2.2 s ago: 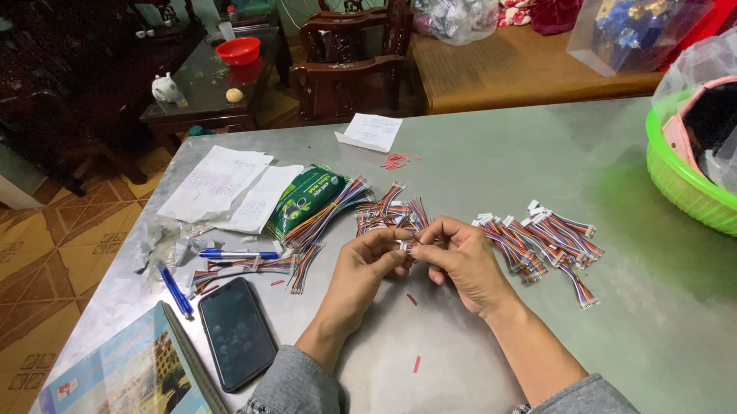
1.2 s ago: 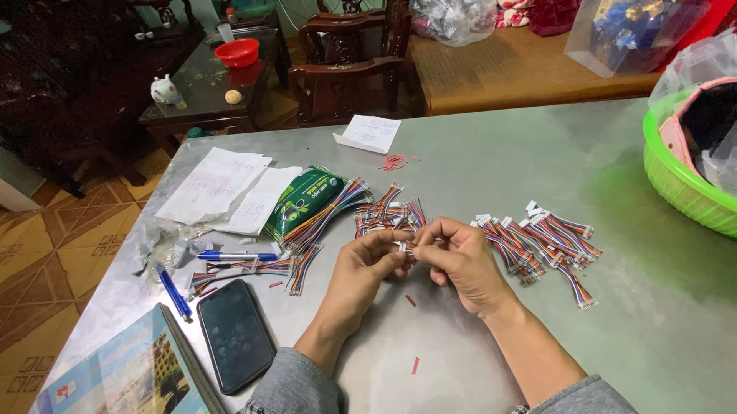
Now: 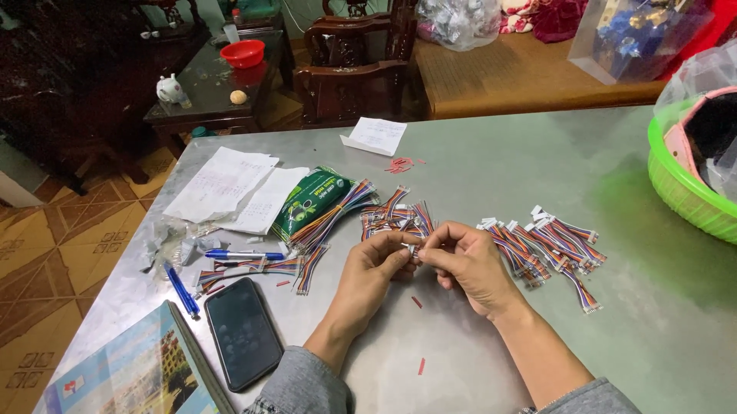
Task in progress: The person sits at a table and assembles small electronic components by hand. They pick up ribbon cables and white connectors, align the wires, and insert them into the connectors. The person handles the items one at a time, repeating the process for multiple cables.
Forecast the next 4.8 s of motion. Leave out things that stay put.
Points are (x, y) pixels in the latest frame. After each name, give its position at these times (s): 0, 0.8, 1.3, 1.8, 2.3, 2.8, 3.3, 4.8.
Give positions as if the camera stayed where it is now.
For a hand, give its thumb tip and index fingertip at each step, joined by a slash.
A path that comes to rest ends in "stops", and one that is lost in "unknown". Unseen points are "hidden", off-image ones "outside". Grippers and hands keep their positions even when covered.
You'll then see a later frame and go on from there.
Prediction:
multicolored ribbon cable: hidden (433, 247) (443, 238) (426, 245) (428, 242) (434, 248) (438, 245) (454, 238)
left hand: (410, 251)/(420, 237) (388, 259)/(394, 249) (404, 269)/(404, 255) (411, 261)/(417, 248) (410, 263)/(418, 274) (417, 269)/(422, 284) (422, 272)/(428, 286) (427, 281)/(424, 275)
right hand: (418, 257)/(425, 254) (428, 251)/(438, 240) (450, 252)/(451, 234) (425, 243)/(426, 241) (413, 247)/(417, 254) (416, 242)/(424, 256) (465, 218)/(443, 239) (435, 242)/(436, 241)

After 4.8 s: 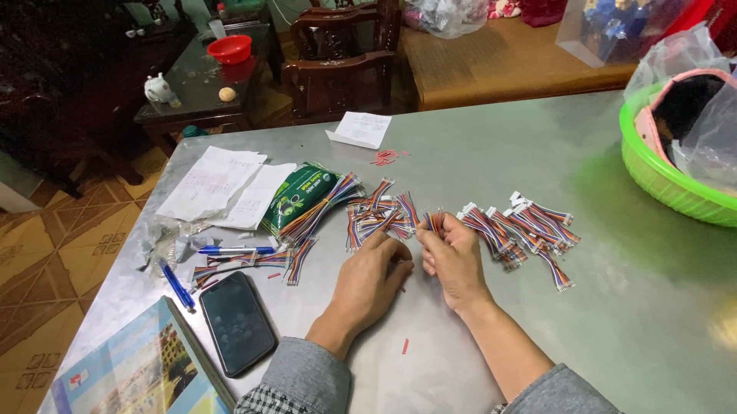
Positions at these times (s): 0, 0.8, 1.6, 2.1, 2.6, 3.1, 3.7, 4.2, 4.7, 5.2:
multicolored ribbon cable: (434, 225) (403, 237) (412, 231) (412, 228) (411, 227) (409, 227) (405, 232) (404, 238) stops
left hand: (410, 267)/(407, 262) (388, 231)/(393, 226) (378, 235)/(381, 207) (382, 240)/(388, 206) (383, 235)/(384, 214) (379, 231)/(388, 214) (384, 232)/(393, 219) (383, 235)/(394, 226) (389, 235)/(396, 230) (392, 245)/(399, 224)
right hand: (416, 231)/(417, 229) (402, 235)/(395, 250) (399, 232)/(402, 236) (399, 230)/(402, 233) (402, 229)/(404, 231) (399, 231)/(401, 234) (392, 241)/(395, 240) (390, 250)/(394, 246) (397, 243)/(401, 242) (402, 248)/(406, 243)

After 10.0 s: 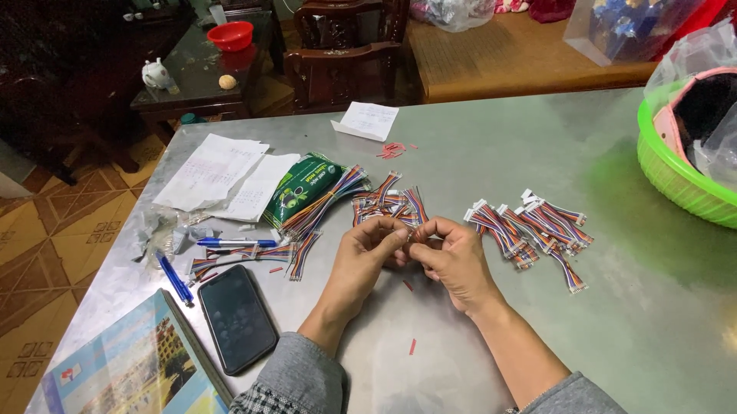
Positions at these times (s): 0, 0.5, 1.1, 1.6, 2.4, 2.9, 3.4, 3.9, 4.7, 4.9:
right hand: (404, 248)/(410, 244) (413, 247)/(422, 246) (411, 244)/(415, 243) (409, 238)/(415, 239) (411, 245)/(417, 243) (408, 242)/(413, 241) (407, 243)/(417, 242) (411, 245)/(419, 245) (414, 236)/(420, 234) (412, 237)/(419, 239)

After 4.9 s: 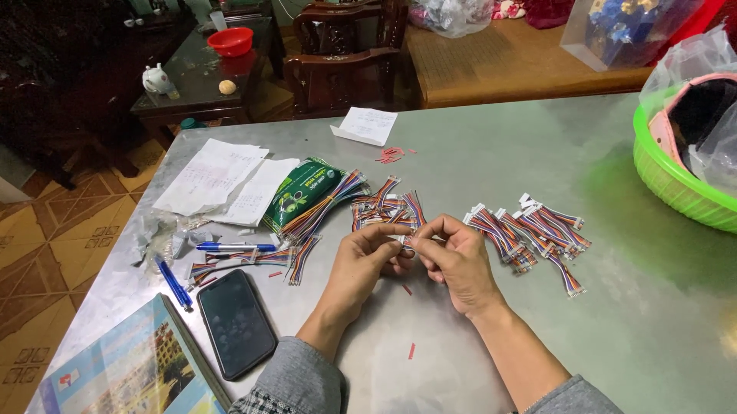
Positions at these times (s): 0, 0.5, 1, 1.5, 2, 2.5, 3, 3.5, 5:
multicolored ribbon cable: (415, 240) (415, 241) (414, 240) (415, 240) (415, 241) (461, 227) hidden hidden hidden
small white connector: (401, 239) (403, 241) (403, 240) (403, 240) (404, 240) (453, 211) hidden hidden hidden
multicolored ribbon cable: hidden hidden hidden hidden hidden (415, 210) (415, 210) (422, 228) (402, 234)
left hand: (398, 246)/(410, 229) (401, 244)/(412, 229) (401, 243)/(412, 228) (400, 244)/(413, 229) (399, 244)/(412, 230) (364, 235)/(373, 216) (379, 255)/(385, 239) (379, 255)/(383, 241) (385, 265)/(387, 258)
right hand: (411, 241)/(418, 243) (410, 252)/(417, 251) (410, 255)/(414, 252) (410, 256)/(413, 252) (409, 252)/(413, 250) (461, 224)/(462, 221) (430, 246)/(414, 230) (434, 250)/(433, 244) (421, 235)/(412, 231)

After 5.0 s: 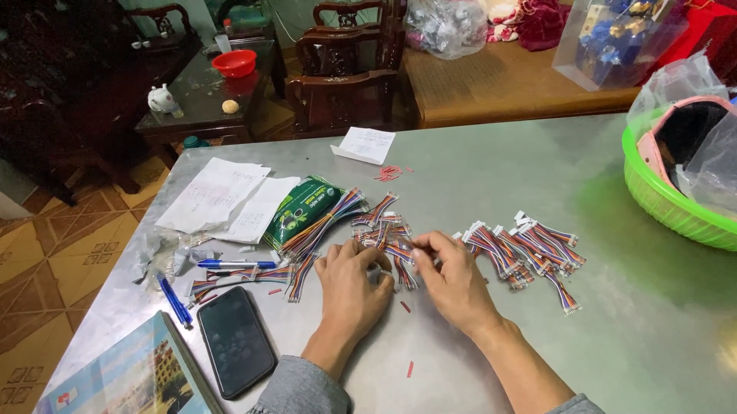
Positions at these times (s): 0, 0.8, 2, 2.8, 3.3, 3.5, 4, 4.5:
multicolored ribbon cable: (401, 252) (417, 239) (418, 245) (435, 241) (434, 238) (429, 240) (421, 246) (418, 249)
left hand: (384, 283)/(386, 276) (389, 263)/(396, 259) (413, 269)/(420, 276) (401, 293)/(414, 279) (409, 282)/(409, 273) (401, 260)/(398, 252) (396, 252)/(399, 243) (389, 251)/(394, 236)
right hand: (419, 253)/(410, 249) (412, 244)/(413, 249) (409, 249)/(415, 253) (429, 231)/(430, 236) (422, 249)/(423, 247) (420, 252)/(420, 249) (410, 258)/(410, 253) (401, 262)/(408, 256)

